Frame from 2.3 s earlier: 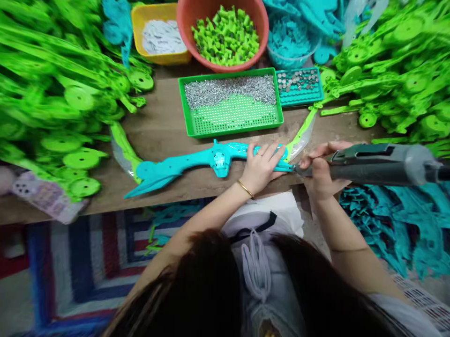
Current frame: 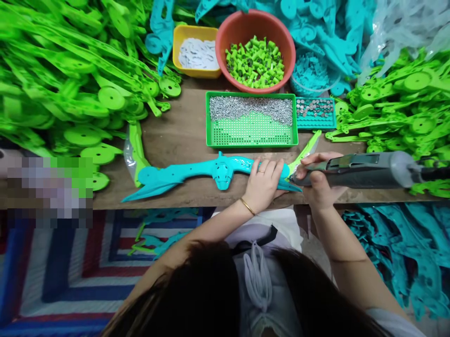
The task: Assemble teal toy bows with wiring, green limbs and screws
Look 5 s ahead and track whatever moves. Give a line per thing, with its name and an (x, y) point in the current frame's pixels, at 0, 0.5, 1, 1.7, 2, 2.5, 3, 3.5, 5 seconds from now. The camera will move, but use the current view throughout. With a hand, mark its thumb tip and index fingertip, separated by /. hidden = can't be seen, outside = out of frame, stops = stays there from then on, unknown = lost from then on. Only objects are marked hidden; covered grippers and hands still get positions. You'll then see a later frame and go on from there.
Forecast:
grey electric screwdriver: (362, 170) (362, 170) (386, 167) (337, 103) (381, 118) (366, 178) (352, 145) (341, 119) (349, 118)
left hand: (290, 188)/(283, 161) (288, 181)/(288, 178) (286, 170)/(284, 172) (287, 194)/(284, 165) (286, 189)/(284, 165) (290, 189)/(284, 164) (289, 190)/(285, 166) (288, 191)/(292, 168) (283, 197)/(288, 173)
right hand: (311, 176)/(320, 158) (310, 175)/(322, 157) (344, 166)/(354, 147) (304, 99)/(305, 95) (339, 114)/(345, 102) (318, 176)/(332, 157) unknown

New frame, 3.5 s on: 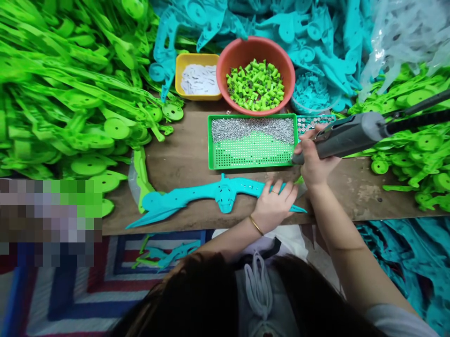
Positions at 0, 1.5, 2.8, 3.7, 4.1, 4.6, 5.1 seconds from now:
teal toy bow with green limbs: (225, 193) (225, 193) (225, 193) (214, 215) (209, 266) (236, 275) (289, 204)
grey electric screwdriver: (345, 137) (353, 138) (373, 138) (323, 112) (351, 79) stops
left hand: (293, 211)/(297, 187) (288, 216)/(293, 192) (287, 223)/(289, 198) (267, 217)/(272, 201) (287, 227)/(298, 202) (299, 235)/(317, 224) (144, 191)/(129, 180)
right hand: (304, 141)/(308, 133) (317, 142)/(329, 125) (352, 135)/(358, 127) (302, 133)/(310, 118) (322, 238)/(323, 218) (347, 211)/(349, 205) (327, 200)/(347, 184)

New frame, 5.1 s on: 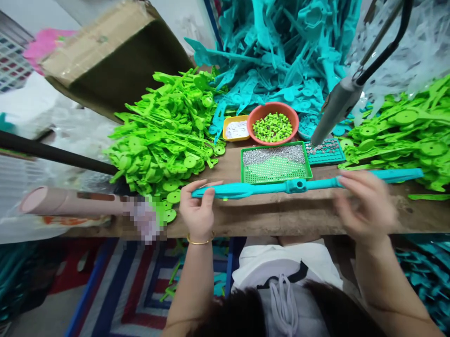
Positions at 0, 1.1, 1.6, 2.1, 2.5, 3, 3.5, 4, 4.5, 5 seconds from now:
teal toy bow with green limbs: (297, 186) (308, 193) (300, 193) (275, 183) (267, 189) (257, 181) (248, 180) (249, 177) (285, 196) (294, 197)
left hand: (212, 186)/(204, 182) (241, 219)/(226, 211) (234, 221)/(222, 210) (230, 201)/(224, 172) (341, 185)/(338, 165) (306, 193)/(318, 184) (303, 200)/(307, 192) (297, 205)/(299, 199) (285, 203)/(284, 193) (305, 203)/(301, 194)
right hand: (332, 192)/(339, 174) (239, 221)/(239, 199) (252, 236)/(249, 205) (350, 183)/(362, 172) (350, 205)/(357, 187) (352, 207)/(335, 210) (355, 221)/(358, 214) (352, 221)/(355, 218) (401, 206)/(411, 199) (309, 204)/(305, 194)

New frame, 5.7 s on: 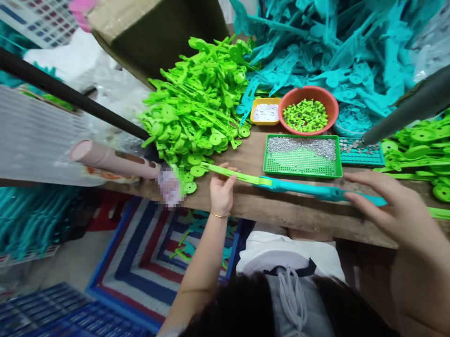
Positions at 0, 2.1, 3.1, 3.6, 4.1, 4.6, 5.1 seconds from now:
teal toy bow with green limbs: (330, 194) (187, 201) (221, 201) (224, 206) (186, 235) (153, 282) (190, 260)
left hand: (237, 176)/(227, 165) (191, 214)/(176, 202) (229, 207)/(216, 192) (228, 213)/(215, 199) (198, 245)/(171, 237) (144, 271)/(145, 269) (192, 267)/(195, 266)
right hand: (344, 196)/(339, 178) (262, 115)/(263, 110) (236, 176)/(239, 179) (226, 182)/(232, 179) (184, 221)/(183, 218) (275, 205)/(279, 184) (288, 201)/(288, 190)

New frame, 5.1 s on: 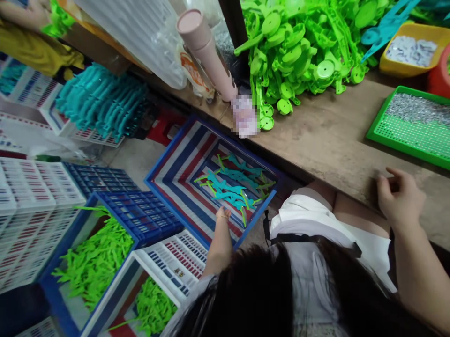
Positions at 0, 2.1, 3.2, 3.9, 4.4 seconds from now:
thin wires with LED lights: hidden hidden (391, 110) (384, 103) (379, 106)
left hand: (228, 198)/(229, 199) (337, 210)/(334, 209) outside outside outside/(449, 160)

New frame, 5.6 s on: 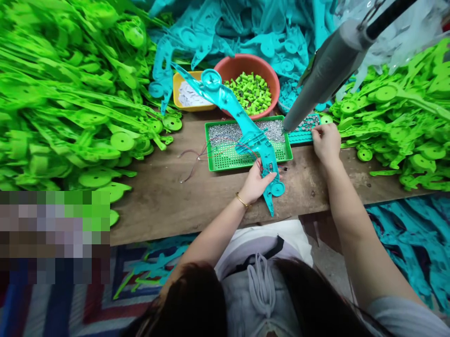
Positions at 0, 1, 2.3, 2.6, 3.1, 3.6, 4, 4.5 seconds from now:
teal bow half shell: (251, 138) (247, 137) (236, 190) (236, 191) (233, 194) stops
thin wires with LED lights: (193, 159) (192, 161) (192, 243) (197, 230) (204, 234) (192, 233) (235, 194) (259, 185)
left hand: (280, 173)/(271, 163) (277, 171)/(271, 161) (263, 216)/(264, 215) (259, 200)/(266, 200) (214, 229)/(209, 230) (192, 198)/(185, 206) (216, 169)/(208, 184) (234, 156)/(234, 168)
right hand: (313, 130)/(312, 130) (274, 170)/(269, 168) (270, 195)/(268, 186) (263, 217)/(258, 210) (266, 210)/(269, 203) (272, 203)/(268, 195) (277, 193)/(274, 188) (249, 202)/(248, 204)

